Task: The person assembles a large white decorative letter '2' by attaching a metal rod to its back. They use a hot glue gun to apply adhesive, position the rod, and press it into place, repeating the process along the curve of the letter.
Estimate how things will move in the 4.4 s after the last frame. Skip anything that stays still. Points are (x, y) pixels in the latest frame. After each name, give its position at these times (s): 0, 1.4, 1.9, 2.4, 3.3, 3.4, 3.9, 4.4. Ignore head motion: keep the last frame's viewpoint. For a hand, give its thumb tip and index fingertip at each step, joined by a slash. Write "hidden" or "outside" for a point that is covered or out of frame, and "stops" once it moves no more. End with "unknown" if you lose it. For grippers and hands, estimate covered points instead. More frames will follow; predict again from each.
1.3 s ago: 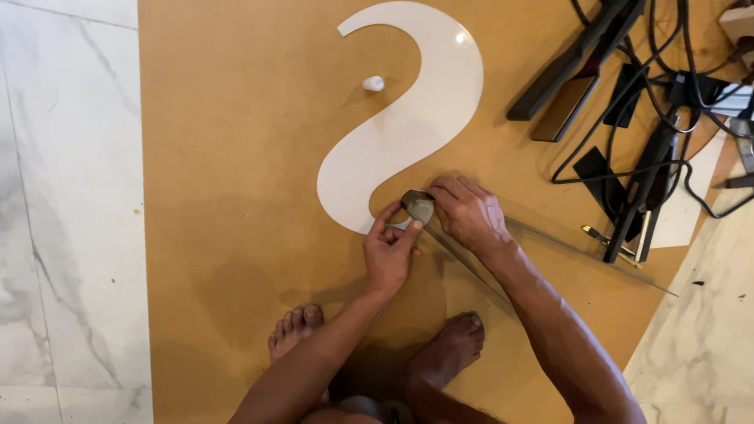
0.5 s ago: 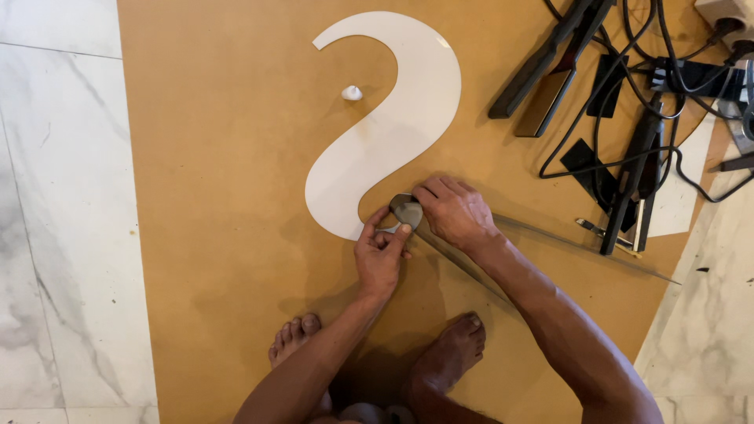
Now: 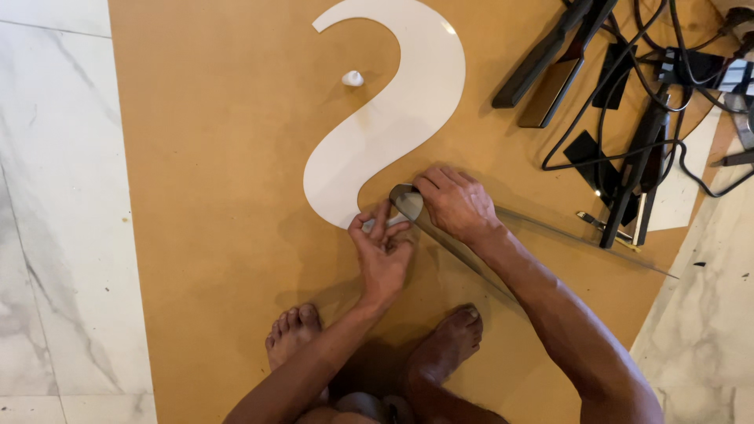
white S-shaped acrylic letter: (384, 127) (390, 129) (411, 119) (409, 118) (407, 113) stops
left hand: (411, 238)/(376, 215) (395, 232)/(350, 196) (388, 222)/(350, 175) (388, 218)/(351, 173) (396, 182)/(382, 144) (399, 185)/(386, 146) (399, 184)/(390, 145) (397, 183)/(393, 150)

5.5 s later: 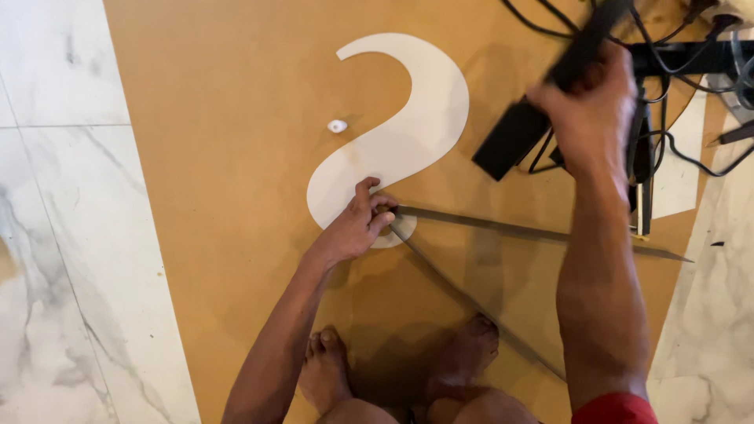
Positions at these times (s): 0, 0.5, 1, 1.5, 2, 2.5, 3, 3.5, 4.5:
long dark translucent strip: (401, 211) (395, 225) (401, 255) (387, 249) stops
wide black hair straightener: (560, 82) (545, 266) (550, 307) (534, 325) (490, 316) (441, 288) (427, 283) stops
small white glue bottle: (337, 126) (337, 126) (337, 126) (337, 126) (337, 126) (337, 126) (337, 126) (337, 126) (258, 145)
left hand: (388, 214)/(380, 187) (388, 214)/(379, 187) (388, 218)/(381, 191) (375, 247)/(346, 209) (381, 249)/(356, 212) (383, 247)/(358, 209) (348, 214)/(332, 189) (351, 155)/(334, 119) (279, 151)/(256, 140)
right hand: (530, 92)/(570, 58) (487, 276)/(531, 227) (495, 307)/(541, 271) (482, 324)/(521, 291) (446, 310)/(479, 282) (415, 288)/(446, 264) (408, 281)/(435, 259) stops

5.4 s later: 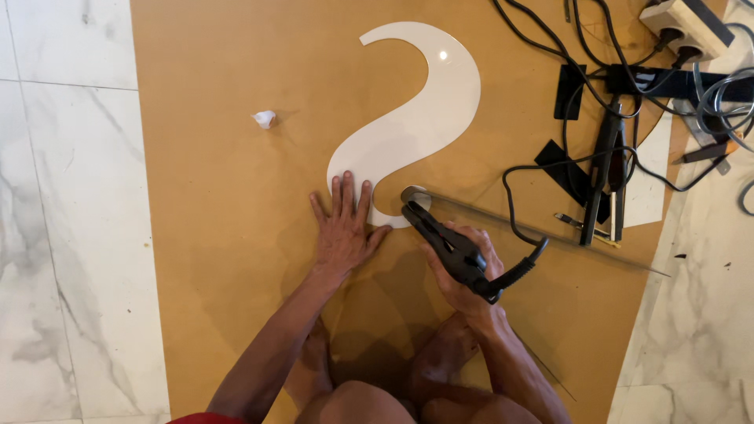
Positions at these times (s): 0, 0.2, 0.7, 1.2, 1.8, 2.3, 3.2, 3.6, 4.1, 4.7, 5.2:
long dark translucent strip: (412, 193) (412, 193) (412, 193) (412, 193) (412, 193) (412, 193) (412, 193) (413, 207) (431, 201) stops
left hand: (390, 227)/(368, 183) (394, 227)/(383, 178) (400, 228)/(393, 185) (399, 229)/(393, 184) (398, 229)/(393, 184) (396, 229)/(384, 179) (389, 225)/(363, 170) (388, 225)/(362, 171) (452, 278)/(471, 232) (446, 267)/(480, 238) (437, 273)/(458, 234)
right hand: (425, 245)/(457, 226) (425, 246)/(455, 226) (425, 247)/(457, 228) (431, 248)/(467, 232) (423, 246)/(460, 229) (426, 242)/(459, 227) (423, 242)/(454, 228) (424, 243)/(454, 226) (432, 259)/(464, 231) (589, 199)/(616, 186) (560, 189)/(613, 174)

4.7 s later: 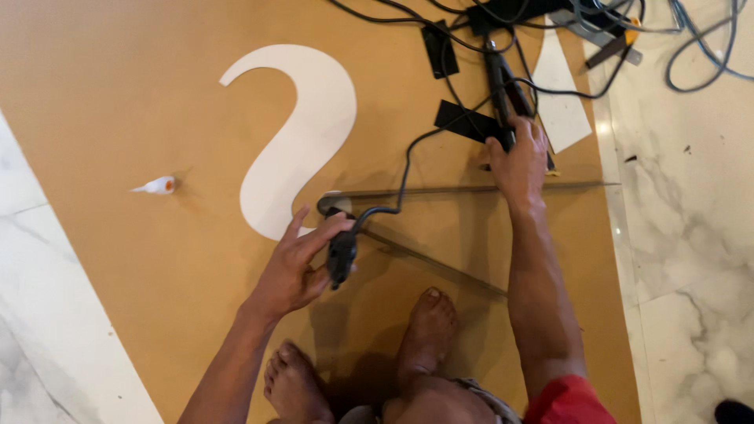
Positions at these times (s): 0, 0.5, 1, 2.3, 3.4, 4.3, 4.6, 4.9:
slim black hair straightener: (507, 100) (499, 105) (467, 97) (424, 87) (452, 96) (662, 97) (572, 115) (575, 79)
long black acrylic offcut: (469, 122) (469, 122) (449, 104) (432, 8) stops
left hand: (340, 263)/(352, 225) (338, 270)/(342, 227) (341, 279)/(343, 232) (341, 274)/(347, 234) (352, 277)/(352, 240) (358, 282)/(353, 235) (355, 277)/(350, 231) (353, 275)/(349, 228)
right hand: (489, 142)/(507, 121) (464, 142)/(510, 109) (449, 125)/(478, 99) (429, 107)/(424, 68) (460, 122)/(455, 96) (663, 120)/(663, 83) (576, 145)/(580, 101) (509, 141)/(523, 126)

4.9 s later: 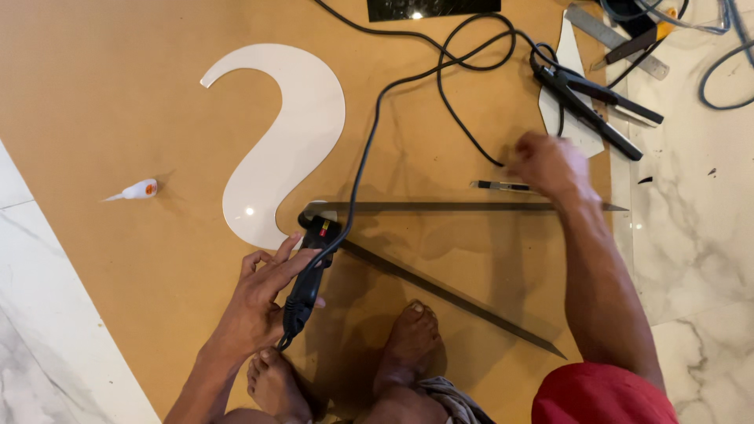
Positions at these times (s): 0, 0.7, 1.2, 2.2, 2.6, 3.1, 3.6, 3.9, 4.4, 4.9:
white S-shaped acrylic letter: (285, 153) (285, 153) (285, 153) (279, 154) (277, 156) (275, 159) (271, 157) (260, 163) (253, 177) (249, 184)
long dark translucent strip: (315, 208) (315, 208) (315, 208) (315, 208) (315, 208) (309, 209) (308, 210) (305, 212) (304, 216) (299, 219)
wide black hair straightener: (309, 273) (307, 271) (309, 269) (317, 267) (325, 263) (319, 267) (316, 271) (313, 270) (314, 270) (307, 274)
yellow utility knife: (507, 186) (515, 90) (489, 152) stops
left hand: (319, 300)/(315, 255) (324, 294)/(320, 251) (311, 283)/(313, 250) (291, 248)/(250, 211) unknown
right hand: (506, 156)/(524, 140) (516, 105)/(513, 95) (329, 295)/(323, 239) (304, 277)/(321, 250) (308, 270)/(331, 248) (302, 270)/(321, 248) (302, 273)/(312, 248) (301, 278)/(310, 249) (304, 276)/(307, 249) (296, 281)/(298, 254)

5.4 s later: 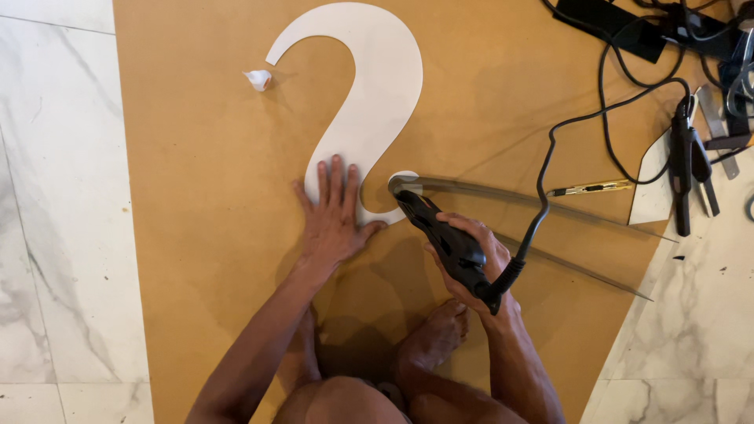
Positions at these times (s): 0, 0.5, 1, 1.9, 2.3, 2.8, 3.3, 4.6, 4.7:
wide black hair straightener: (450, 245) (448, 246) (448, 245) (447, 246) (448, 244) (447, 245) (450, 248) (463, 248) (466, 247)
left hand: (385, 227)/(352, 167) (395, 217)/(385, 173) (394, 215)/(389, 180) stops
right hand: (429, 245)/(451, 222) (429, 246)/(449, 221) (425, 244)/(451, 223) (425, 244)/(451, 223) (427, 245)/(451, 223) (425, 244)/(450, 223) (426, 247)/(452, 223) (436, 244)/(468, 228) (441, 243)/(472, 228)

